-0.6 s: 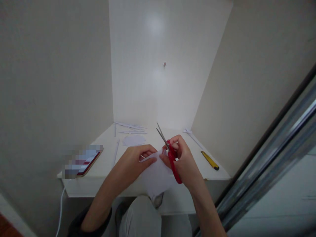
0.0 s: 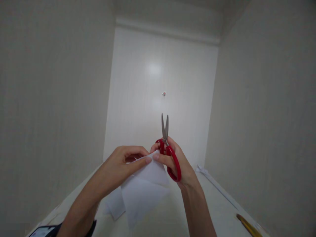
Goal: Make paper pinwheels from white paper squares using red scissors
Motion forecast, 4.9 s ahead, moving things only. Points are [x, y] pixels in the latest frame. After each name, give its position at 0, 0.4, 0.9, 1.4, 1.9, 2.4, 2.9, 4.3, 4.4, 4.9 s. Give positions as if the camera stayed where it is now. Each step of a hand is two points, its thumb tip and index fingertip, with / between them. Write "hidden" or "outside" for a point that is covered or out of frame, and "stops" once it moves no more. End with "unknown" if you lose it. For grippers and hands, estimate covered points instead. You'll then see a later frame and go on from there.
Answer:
red-handled scissors: [166, 145] [166, 145] [159, 147] [161, 149] [162, 150] [162, 150] [162, 149] [163, 153] [161, 153] [160, 155]
white paper square with diagonal slits: [144, 185] [151, 181] [147, 184] [147, 192] [149, 188] [150, 181] [150, 185] [147, 188] [147, 185] [143, 190]
left hand: [155, 158]/[153, 167] [152, 161]/[153, 169] [149, 163]/[152, 170] [150, 163]/[153, 167] [148, 164]/[153, 168] [144, 165]/[153, 167] [145, 165]/[157, 164] [145, 165]/[148, 169] [145, 165]/[148, 169] [146, 166]/[148, 172]
right hand: [150, 158]/[160, 147] [159, 147]/[156, 153] [148, 158]/[152, 154] [149, 162]/[155, 158] [149, 170]/[154, 153] [150, 171]/[154, 154] [149, 169]/[154, 153] [147, 166]/[158, 156] [146, 166]/[158, 156] [144, 173]/[157, 157]

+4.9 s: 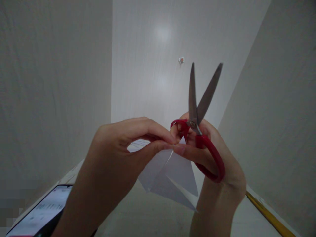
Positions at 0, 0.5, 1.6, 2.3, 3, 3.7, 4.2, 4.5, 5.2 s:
red-handled scissors: [195, 127] [193, 127] [195, 131] [225, 112] [188, 127] [194, 122] [190, 127] [188, 126] [192, 125]
white paper square with diagonal slits: [167, 172] [163, 174] [167, 170] [167, 171] [165, 160] [172, 168] [169, 171] [166, 171] [169, 166]
left hand: [167, 141]/[174, 149] [175, 141]/[181, 151] [175, 146]/[182, 149] [167, 141]/[174, 144] [172, 136]/[169, 133] [174, 139]/[171, 133] [170, 135]/[168, 127] [168, 136]/[168, 128] [170, 136]/[170, 125]
right hand: [169, 149]/[185, 130] [170, 150]/[184, 131] [168, 158]/[188, 131] [201, 124]/[203, 121] [162, 141]/[182, 128] [165, 139]/[184, 126] [160, 137]/[186, 127] [157, 140]/[182, 127] [166, 141]/[184, 126]

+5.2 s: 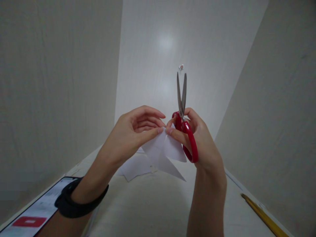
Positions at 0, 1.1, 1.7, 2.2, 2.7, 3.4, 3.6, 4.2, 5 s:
red-handled scissors: [183, 120] [181, 121] [184, 118] [183, 119] [177, 112] [194, 109] [196, 109] [195, 108] [203, 109]
white paper square with diagonal slits: [163, 150] [163, 155] [165, 156] [165, 149] [163, 142] [173, 160] [173, 160] [170, 152] [176, 155]
left hand: [166, 128]/[165, 119] [166, 130]/[166, 123] [167, 127]/[167, 129] [165, 125]/[165, 130] [158, 123]/[160, 125] [169, 127]/[167, 131] [169, 124]/[168, 129] [166, 125]/[168, 128] [170, 126]/[172, 127]
right hand: [162, 131]/[177, 121] [160, 134]/[178, 122] [162, 129]/[180, 120] [161, 126]/[181, 118] [161, 124]/[181, 113] [168, 122]/[175, 122] [166, 123]/[176, 119] [167, 125]/[179, 114] [174, 125]/[182, 108]

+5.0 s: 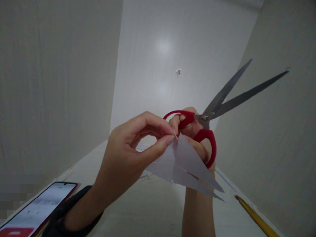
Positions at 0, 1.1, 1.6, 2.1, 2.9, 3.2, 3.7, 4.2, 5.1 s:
red-handled scissors: [204, 120] hidden [204, 119] [202, 119] [212, 122] [213, 123] [211, 119] [211, 120] [182, 131]
white paper square with diagonal slits: [178, 165] [182, 177] [183, 172] [176, 167] [174, 170] [174, 171] [178, 171] [166, 166] [163, 159]
left hand: [172, 135]/[174, 137] [174, 136]/[177, 142] [175, 138]/[178, 144] [172, 136]/[173, 141] [177, 137]/[172, 128] [176, 134]/[173, 129] [177, 134]/[179, 132] [175, 136]/[176, 137] [168, 130]/[173, 133]

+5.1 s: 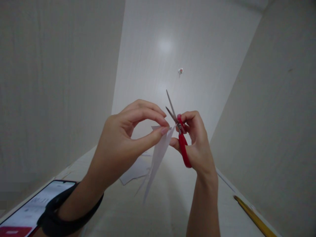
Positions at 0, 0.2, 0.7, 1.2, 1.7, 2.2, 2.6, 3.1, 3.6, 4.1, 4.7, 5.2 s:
red-handled scissors: [179, 128] [176, 131] [173, 131] [172, 131] [172, 131] [170, 131] [169, 132] [170, 133] [180, 130] [178, 123] stops
white paper square with diagonal slits: [159, 155] [158, 156] [151, 160] [158, 158] [153, 161] [158, 162] [154, 164] [142, 166] [155, 155] [159, 152] [163, 147] [158, 155]
left hand: [164, 126]/[169, 128] [164, 128]/[171, 130] [165, 128]/[168, 130] [166, 129]/[168, 129] [164, 128]/[167, 130] [163, 128]/[166, 132] [162, 130]/[166, 134] [163, 130]/[167, 133] [164, 126]/[165, 129] [162, 126]/[162, 129] [163, 127]/[167, 125] [163, 124]/[163, 130]
right hand: [161, 136]/[180, 125] [159, 141]/[176, 129] [160, 140]/[175, 131] [161, 140]/[173, 136] [159, 140]/[174, 139] [159, 140]/[175, 140] [164, 143]/[174, 141] [161, 141]/[174, 143] [159, 133]/[173, 138] [149, 136]/[170, 128] [158, 131]/[168, 130] [157, 132]/[165, 130]

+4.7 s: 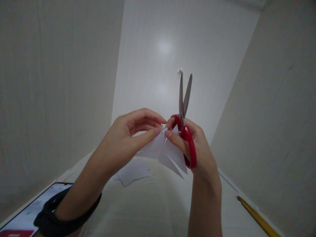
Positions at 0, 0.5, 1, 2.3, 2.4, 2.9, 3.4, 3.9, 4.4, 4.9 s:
red-handled scissors: [182, 123] [181, 124] [186, 117] [194, 125] [192, 125] [182, 125] [174, 130] [187, 122] [184, 125] [187, 125]
white paper square with diagonal slits: [164, 149] [159, 157] [151, 144] [152, 137] [152, 138] [153, 138] [156, 156] stops
left hand: [164, 129]/[168, 126] [163, 126]/[163, 131] [151, 115]/[150, 109] [141, 117]/[144, 110] [142, 117]/[144, 110] [148, 119]/[153, 110] [165, 134]/[165, 137] [164, 136]/[165, 142] [164, 133]/[165, 138] [165, 133]/[166, 138]
right hand: [159, 132]/[168, 131] [157, 134]/[166, 132] [168, 126]/[170, 120] [177, 131]/[178, 132] [174, 131]/[177, 134] [171, 132]/[173, 132] [166, 136]/[168, 135] [168, 126]/[174, 132] [162, 137]/[170, 135] [164, 135]/[172, 134]

